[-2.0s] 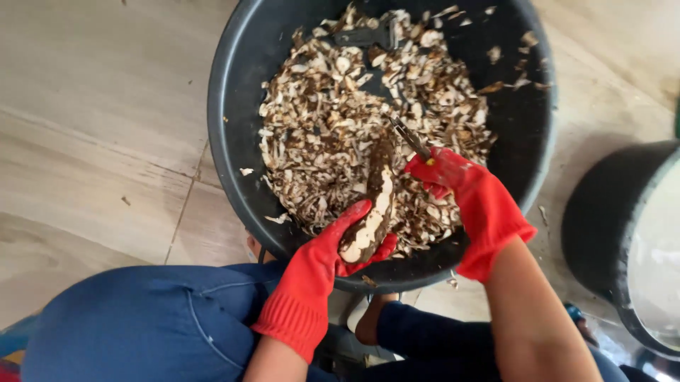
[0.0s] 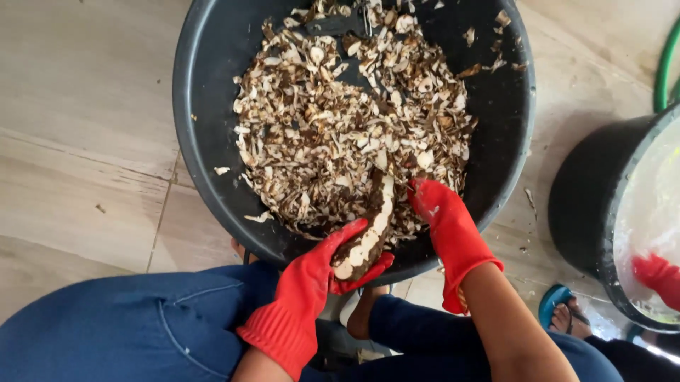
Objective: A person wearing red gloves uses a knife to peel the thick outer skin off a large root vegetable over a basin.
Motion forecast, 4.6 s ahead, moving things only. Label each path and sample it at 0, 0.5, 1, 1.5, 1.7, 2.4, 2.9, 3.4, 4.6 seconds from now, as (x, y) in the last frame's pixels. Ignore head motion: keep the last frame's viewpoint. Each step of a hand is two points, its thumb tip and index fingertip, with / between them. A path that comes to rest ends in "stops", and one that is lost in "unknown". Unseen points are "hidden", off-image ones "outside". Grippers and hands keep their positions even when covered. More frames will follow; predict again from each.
long brown cassava root: (375, 221) (373, 219) (401, 243) (408, 256) (422, 240) (381, 206) (382, 207) (342, 68) (312, 35)
metal peeler knife with yellow handle: (405, 184) (395, 162) (483, 157) (525, 159) (552, 151) (495, 149) (479, 131) (492, 133) (377, 150)
left hand: (349, 240)/(364, 223) (368, 217)/(382, 243) (380, 258)/(394, 283) (377, 286)/(394, 259) (407, 265)/(404, 250) (369, 207)/(347, 193) (395, 250)/(363, 219) (346, 75)/(395, 81) (319, 30)/(352, 38)
right hand: (425, 185)/(415, 185) (441, 183)/(421, 177) (444, 185)/(443, 210) (482, 189)/(456, 157) (506, 182)/(488, 139) (494, 164)/(508, 81) (471, 149)/(457, 128) (442, 150)/(442, 147) (397, 190)/(400, 112)

